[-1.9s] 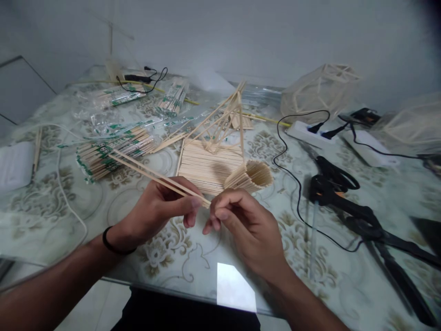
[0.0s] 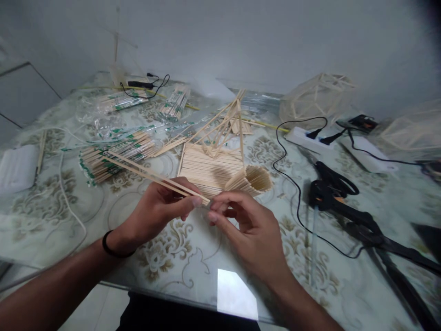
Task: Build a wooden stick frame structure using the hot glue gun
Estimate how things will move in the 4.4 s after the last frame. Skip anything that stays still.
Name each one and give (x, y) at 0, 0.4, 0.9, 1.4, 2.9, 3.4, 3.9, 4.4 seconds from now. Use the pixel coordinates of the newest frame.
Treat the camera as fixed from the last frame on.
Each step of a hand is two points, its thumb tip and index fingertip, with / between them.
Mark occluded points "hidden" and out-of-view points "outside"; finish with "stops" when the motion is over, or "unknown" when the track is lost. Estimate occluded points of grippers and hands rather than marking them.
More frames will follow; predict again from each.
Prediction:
pair of long wooden chopsticks: (157, 177) (159, 175) (161, 178) (155, 174) (147, 225) (158, 184) (134, 208) (130, 233)
left hand: (206, 198)/(200, 206) (204, 200)/(198, 207) (207, 204)/(199, 208) (201, 195)/(197, 200) (212, 223)/(226, 207) (199, 205)/(202, 189) (212, 222)/(223, 210) (214, 231)/(223, 223)
right hand: (205, 211)/(210, 205) (206, 212)/(207, 200) (215, 210)/(212, 217) (213, 203)/(219, 212) (219, 203)/(218, 206) (218, 205)/(218, 211) (211, 209)/(215, 219) (210, 219)/(222, 228)

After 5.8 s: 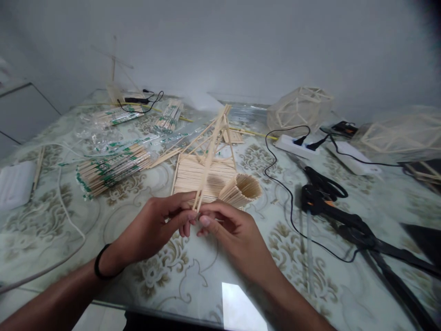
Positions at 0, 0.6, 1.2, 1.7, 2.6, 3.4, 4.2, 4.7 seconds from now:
pair of long wooden chopsticks: (209, 158) (255, 180) (240, 188) (238, 189) (263, 202) (255, 207) (259, 205) (242, 203)
left hand: (195, 213)/(204, 213) (201, 224)/(200, 235) (211, 234)/(203, 244) (210, 234)/(201, 244) (205, 225)/(204, 232) (197, 219)/(190, 242) (203, 219)/(200, 234) (205, 218)/(197, 237)
right hand: (198, 217)/(195, 215) (202, 217)/(203, 225) (206, 216)/(209, 227) (205, 218)/(207, 230) (208, 215)/(202, 216) (201, 220)/(198, 221) (205, 215)/(199, 217) (202, 217)/(195, 217)

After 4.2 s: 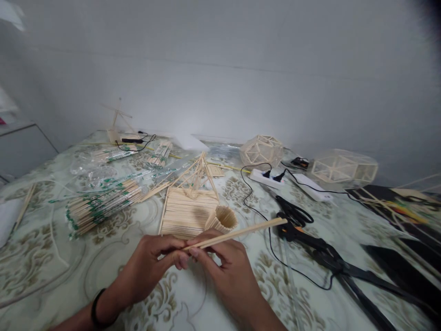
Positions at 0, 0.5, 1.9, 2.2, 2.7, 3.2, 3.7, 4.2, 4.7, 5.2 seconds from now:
pair of long wooden chopsticks: (234, 234) (221, 234) (244, 206) (233, 167) (220, 172) (213, 173) (207, 170) (202, 172) stops
left hand: (189, 251)/(187, 268) (191, 250)/(184, 272) (194, 260)/(199, 265) (192, 261)/(201, 255) (192, 266)/(201, 270) (179, 209)/(186, 213) (201, 158)/(200, 147) (206, 157)/(206, 155) (206, 158)/(206, 159) (206, 159)/(207, 161)
right hand: (190, 247)/(185, 248) (188, 249)/(181, 250) (221, 234)/(222, 247) (244, 182)/(247, 190) (230, 183)/(231, 188) (220, 184)/(222, 189) (210, 181)/(208, 182) (203, 177)/(201, 183) (207, 152)/(208, 152) (207, 155)/(208, 157)

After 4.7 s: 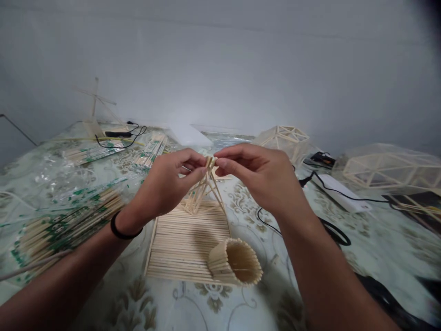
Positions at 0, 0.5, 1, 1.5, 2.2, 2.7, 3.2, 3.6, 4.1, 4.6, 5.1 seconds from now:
left hand: (208, 169)/(208, 169) (208, 169)/(209, 171) (197, 170)/(200, 169) (212, 159)/(217, 163) (212, 155)/(218, 157) (212, 157)/(220, 157) (211, 164)/(212, 164) (209, 163)/(210, 164) (211, 161)/(212, 163) (210, 164)/(208, 165) (209, 169)/(204, 168)
right hand: (210, 161)/(212, 160) (209, 165)/(211, 167) (213, 165)/(214, 166) (216, 164)/(214, 163) (216, 161)/(214, 163) (216, 160)/(213, 163) (213, 162)/(208, 162) (213, 163)/(207, 163) (213, 162)/(211, 162) (209, 167)/(205, 162) (209, 172)/(198, 173)

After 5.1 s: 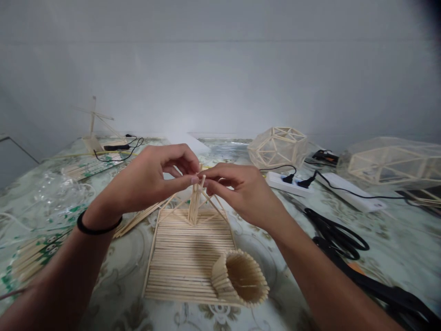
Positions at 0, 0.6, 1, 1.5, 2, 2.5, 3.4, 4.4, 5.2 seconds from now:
pair of long wooden chopsticks: (196, 200) (197, 200) (197, 200) (205, 199) (203, 199) (206, 198) (204, 200) stops
small cut piece of wooden stick: hidden hidden hidden hidden (293, 270) hidden hidden (208, 174) (209, 171)
left hand: (201, 178)/(197, 178) (197, 186)/(195, 186) (200, 189)/(196, 183) (206, 185)/(205, 187) (210, 178)/(211, 180) (215, 174)/(208, 173) (216, 179)/(212, 188) (214, 180)/(209, 189) (211, 177)/(205, 191)
right hand: (203, 180)/(191, 183) (204, 177)/(195, 185) (207, 176)/(200, 182) (247, 147)/(249, 156) (236, 179)/(236, 182) (214, 172)/(216, 171) (297, 275)/(295, 287) (214, 164)/(212, 171) (214, 169)/(208, 168)

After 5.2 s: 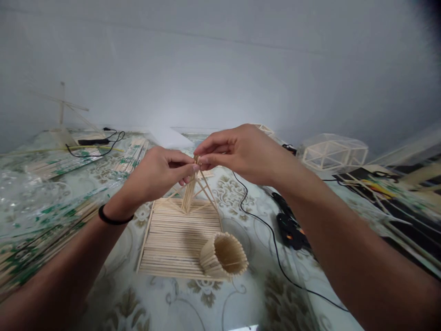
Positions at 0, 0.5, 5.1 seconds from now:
pair of long wooden chopsticks: (189, 190) (190, 190) (195, 204)
left hand: (196, 168)/(191, 181) (198, 169)/(190, 184) outside

